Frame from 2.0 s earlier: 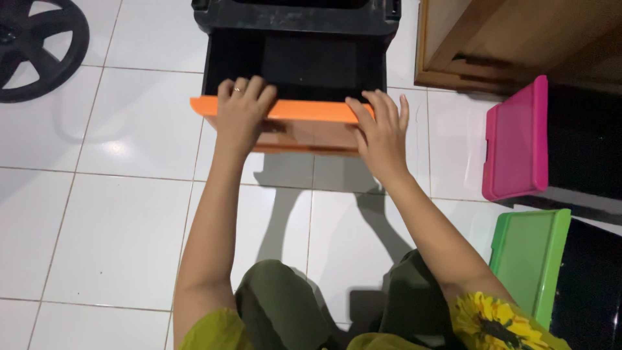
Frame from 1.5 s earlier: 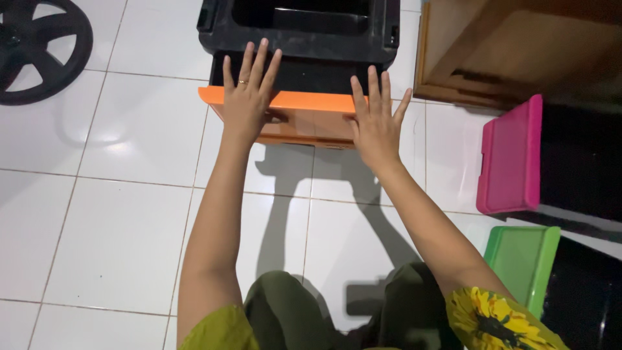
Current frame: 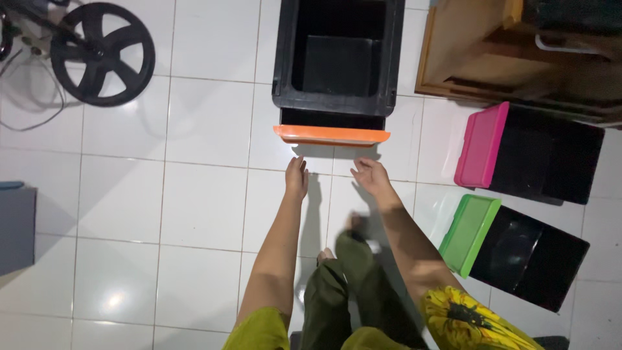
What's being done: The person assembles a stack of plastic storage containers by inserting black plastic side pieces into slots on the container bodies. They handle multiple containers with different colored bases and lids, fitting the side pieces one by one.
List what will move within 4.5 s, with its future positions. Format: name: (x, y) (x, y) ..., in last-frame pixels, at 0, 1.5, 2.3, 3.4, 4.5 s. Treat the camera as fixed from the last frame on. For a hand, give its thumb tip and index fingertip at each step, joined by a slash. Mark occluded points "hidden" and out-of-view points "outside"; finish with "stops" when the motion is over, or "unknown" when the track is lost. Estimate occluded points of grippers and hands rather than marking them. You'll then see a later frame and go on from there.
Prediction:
black plastic container stack frame: (336, 51) (336, 51) (340, 73) (332, 82) (345, 67)
left hand: (300, 155)/(297, 154) (279, 140)/(276, 141) (271, 146)/(269, 123) (285, 120)/(279, 85) (324, 144)/(328, 120)
right hand: (361, 156)/(358, 153) (388, 144)/(403, 142) (378, 144)/(400, 129) (373, 98)/(392, 79) (371, 135)/(397, 101)

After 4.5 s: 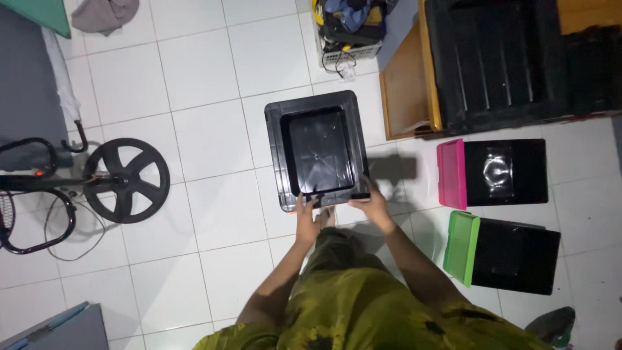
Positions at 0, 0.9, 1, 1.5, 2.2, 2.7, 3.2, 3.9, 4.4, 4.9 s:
black plastic container stack frame: (317, 151) (328, 167) stops
black plastic side piece: hidden hidden hidden hidden hidden outside outside outside outside (599, 175)
left hand: (318, 216)/(316, 199) (414, 217)/(419, 200) (437, 225)/(444, 209) (531, 228)/(544, 213) (583, 190)/(599, 173) (616, 156)/outside (610, 144)/outside (611, 145)/outside (603, 123)/(600, 110) (527, 155)/(520, 150)
right hand: (350, 201)/(362, 172) (462, 222)/(475, 206) (484, 228)/(499, 213) (548, 233)/(556, 221) (605, 170)/(620, 159) (614, 143)/outside (616, 143)/outside outside outside outside

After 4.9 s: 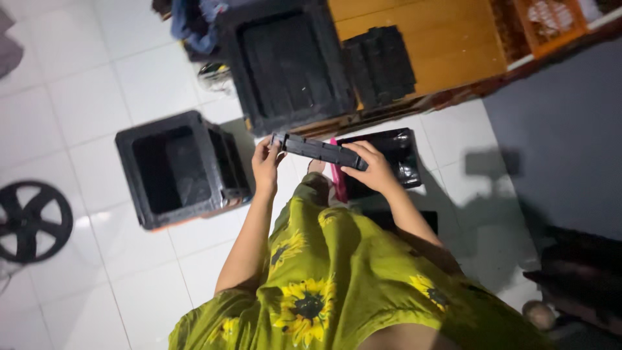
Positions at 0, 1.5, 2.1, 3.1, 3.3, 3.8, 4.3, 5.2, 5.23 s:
black plastic side piece: (319, 152) (197, 195) (199, 151) (198, 140) (195, 140) (194, 135) (191, 126) stops
left hand: (275, 144)/(276, 140) (184, 207)/(185, 199) (217, 171)/(220, 160) (205, 150)/(209, 145) (198, 139)/(198, 143) (205, 139)/(197, 137) (187, 121)/(186, 123) (208, 139)/(208, 139) (209, 139)/(209, 140)
right hand: (344, 168)/(345, 146) (185, 210)/(182, 189) (198, 161)/(192, 144) (206, 148)/(197, 133) (204, 143)/(196, 132) (205, 139)/(202, 136) (190, 123)/(199, 130) (186, 118)/(195, 128) (185, 119)/(195, 129)

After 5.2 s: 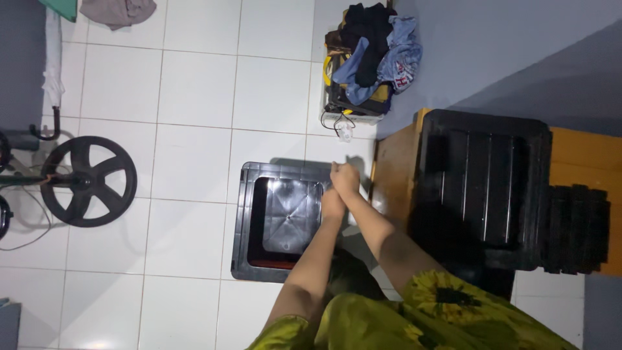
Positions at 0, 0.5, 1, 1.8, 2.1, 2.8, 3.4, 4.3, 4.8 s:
black plastic side piece: (334, 170) (335, 172) (338, 168) (346, 174) (360, 186) stops
left hand: (346, 193)/(343, 191) (345, 191)/(343, 194) (345, 188)/(344, 189) (343, 186)/(341, 179) (335, 218)/(335, 212) (326, 267)/(330, 262) (379, 285)/(384, 280) (493, 297)/(499, 290) (504, 269)/(510, 266)
right hand: (333, 163)/(335, 174) (335, 164)/(337, 174) (335, 160)/(336, 172) (360, 165)/(349, 160) (368, 191)/(353, 185) (414, 284)/(394, 272) (455, 317)/(436, 301) (542, 289)/(556, 281) (535, 258)/(560, 249)

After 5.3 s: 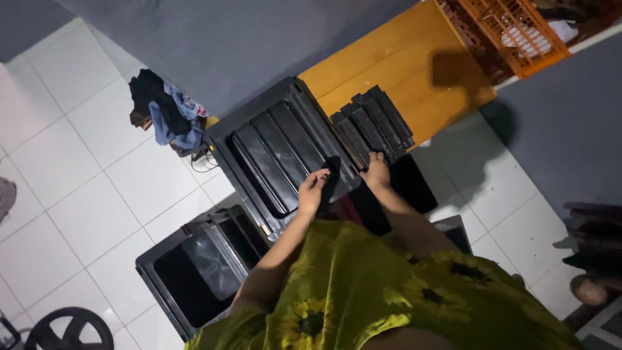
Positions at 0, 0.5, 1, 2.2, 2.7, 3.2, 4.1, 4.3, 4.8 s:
black plastic side piece: (352, 140) (355, 141) (342, 146) (319, 271) (278, 321) (260, 317) (266, 285) (269, 283) (268, 289)
left hand: (324, 177)/(327, 172) (318, 179)/(321, 175) (308, 185)/(311, 178) (272, 286)/(278, 276) (247, 336)/(246, 327) (238, 313)/(239, 306) (276, 285)/(276, 276) (278, 284)/(278, 275) (276, 297)/(260, 285)
right hand: (360, 173)/(370, 151) (366, 164)/(370, 160) (360, 171)/(361, 167) (351, 267)/(344, 252) (297, 318)/(292, 306) (269, 333)/(265, 321) (264, 295)/(266, 284) (268, 295)/(269, 282) (268, 278)/(269, 262)

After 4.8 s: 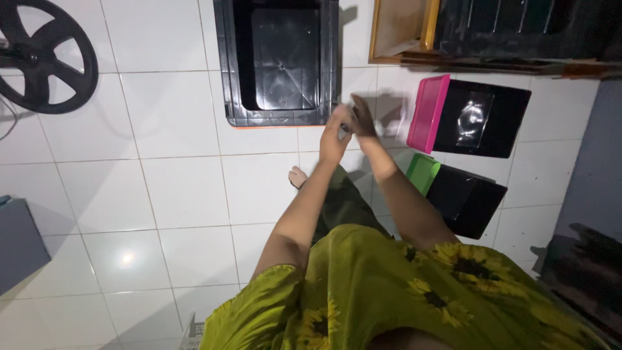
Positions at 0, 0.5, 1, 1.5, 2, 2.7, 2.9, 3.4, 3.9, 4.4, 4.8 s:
black plastic side piece: (344, 122) (340, 109) (340, 103) (343, 101) (339, 97) (348, 86) stops
left hand: (349, 135)/(345, 110) (345, 120)/(344, 102) (347, 118)/(345, 100) (354, 112)/(351, 91) (344, 109)/(343, 89) (355, 96)/(348, 75) (349, 103)/(348, 92) (329, 168)/(331, 161) (358, 168)/(361, 157) (424, 164)/(429, 154) (514, 145)/(524, 134)
right hand: (350, 110)/(353, 97) (347, 81)/(339, 97) (346, 80)/(340, 97) (349, 74)/(345, 92) (343, 71)/(341, 91) (374, 58)/(359, 59) (386, 88)/(370, 85) (419, 137)/(397, 131) (434, 151)/(409, 144) (501, 148)/(472, 141) (583, 144)/(551, 134)

